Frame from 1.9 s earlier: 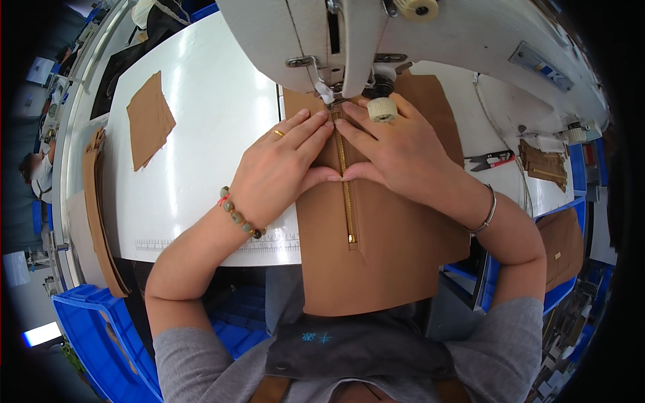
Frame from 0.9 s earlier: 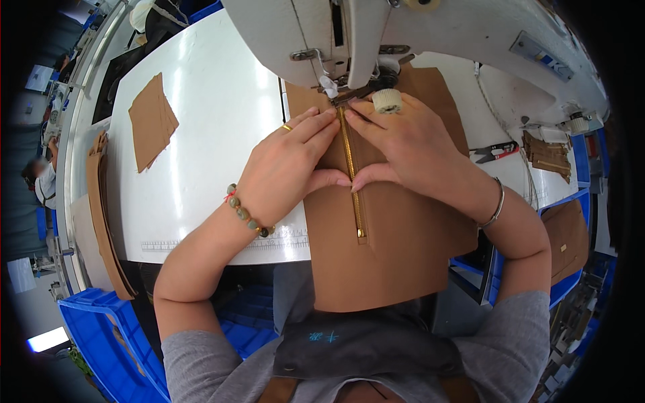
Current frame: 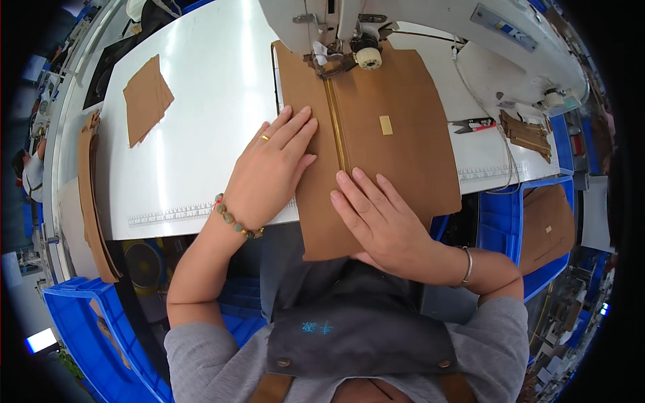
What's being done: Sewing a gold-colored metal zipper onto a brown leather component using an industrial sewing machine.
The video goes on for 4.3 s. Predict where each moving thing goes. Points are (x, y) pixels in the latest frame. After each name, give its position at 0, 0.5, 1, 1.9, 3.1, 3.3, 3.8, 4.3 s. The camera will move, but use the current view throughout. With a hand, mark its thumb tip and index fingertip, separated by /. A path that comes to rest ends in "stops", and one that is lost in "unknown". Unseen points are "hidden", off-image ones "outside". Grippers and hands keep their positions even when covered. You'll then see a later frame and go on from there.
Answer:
brown leather panel with gold zipper: (368, 146) (364, 138) (365, 137) (376, 137) (384, 128) (385, 129) (385, 131) (379, 133)
left hand: (308, 158)/(312, 119) (314, 206)/(318, 192) (327, 209)/(337, 192) (342, 213)/(343, 197) (344, 214)/(345, 201) (343, 216)/(344, 203) (338, 221)/(344, 202) (338, 219)/(339, 204)
right hand: (353, 256)/(340, 196) (396, 225)/(359, 195) (399, 228)/(361, 196) (471, 131)/(458, 108) (432, 174)/(424, 152) (434, 177)/(426, 154) (425, 206)/(413, 186) (408, 110)/(397, 91)

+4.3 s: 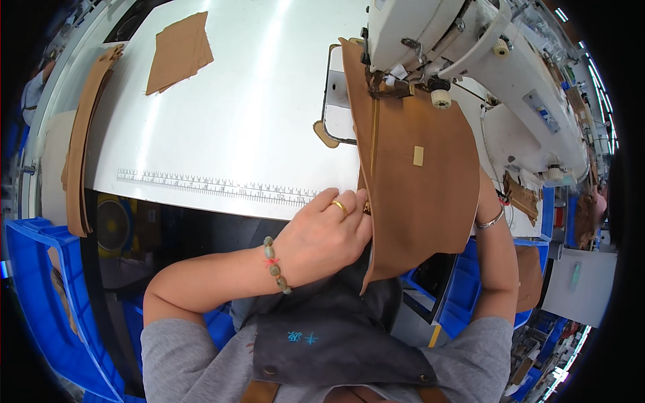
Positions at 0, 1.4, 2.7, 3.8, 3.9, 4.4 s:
brown leather panel with gold zipper: (405, 161) (387, 170) (387, 161) (388, 142) stops
left hand: (349, 231)/(355, 217) (343, 194)/(360, 151) (351, 193)/(362, 131) (355, 165)/(358, 111) (354, 170)/(357, 116) (351, 191)/(359, 142)
right hand: (432, 149)/(427, 129) (352, 246)/(361, 206) (367, 194)/(377, 135) (371, 157)/(382, 113) (372, 162)/(381, 120) (374, 175)/(376, 144)

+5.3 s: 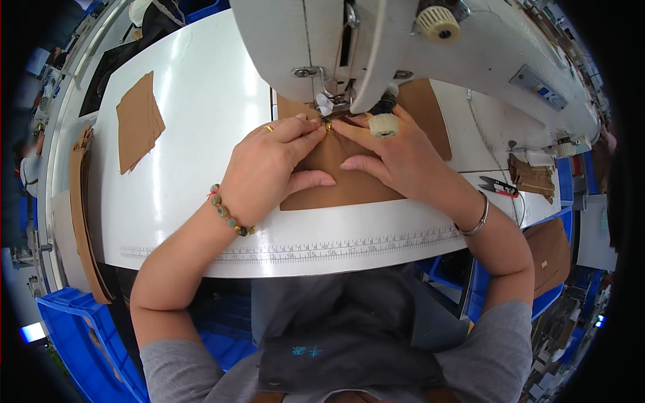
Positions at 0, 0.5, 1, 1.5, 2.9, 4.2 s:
brown leather panel with gold zipper: (355, 136) (348, 126) (351, 116) (354, 119) (352, 123) (354, 129)
left hand: (327, 179)/(318, 128) (304, 151)/(319, 126) (282, 148)/(279, 137) (310, 149)/(310, 144) (293, 174)/(284, 173) (326, 193)/(323, 139)
right hand: (346, 168)/(342, 132) (347, 201)/(342, 165) (373, 151)/(369, 139) (370, 145)/(366, 133) (347, 164)/(333, 143) (341, 169)/(335, 139)

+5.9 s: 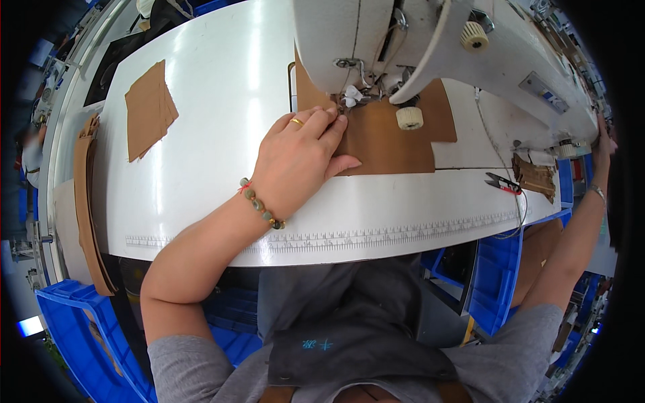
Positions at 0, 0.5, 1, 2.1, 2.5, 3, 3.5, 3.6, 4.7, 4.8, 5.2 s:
brown leather panel with gold zipper: (371, 119) (369, 122) (369, 123) (404, 135) (388, 153) (384, 159) (385, 160) (385, 160) (387, 155) stops
left hand: (350, 161)/(341, 117) (349, 161)/(341, 120) (347, 159)/(339, 119) (370, 224)/(374, 208) (353, 255)/(351, 218) (355, 229)/(337, 213) (346, 193)/(336, 133) (345, 193)/(337, 132) (346, 183)/(333, 125) stops

